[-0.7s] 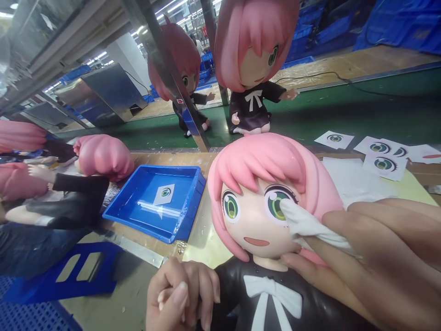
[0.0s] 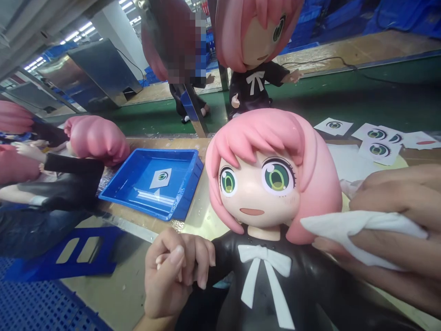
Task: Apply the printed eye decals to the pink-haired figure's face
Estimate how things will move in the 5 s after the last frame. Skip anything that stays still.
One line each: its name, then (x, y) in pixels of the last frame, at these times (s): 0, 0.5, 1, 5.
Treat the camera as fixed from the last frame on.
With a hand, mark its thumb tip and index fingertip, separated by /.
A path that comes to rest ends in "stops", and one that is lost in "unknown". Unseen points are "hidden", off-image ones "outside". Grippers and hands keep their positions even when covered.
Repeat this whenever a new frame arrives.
white wiping cloth: (358, 232) (327, 204) hidden hidden
right hand: (335, 243)/(319, 235) (321, 212)/(310, 217) unknown

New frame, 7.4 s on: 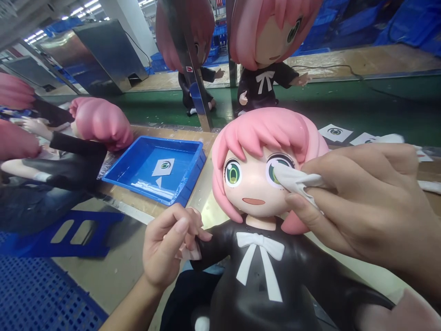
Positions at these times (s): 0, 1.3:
white wiping cloth: (298, 182) (326, 212)
right hand: (292, 193)/(308, 207) (309, 219)/(323, 231)

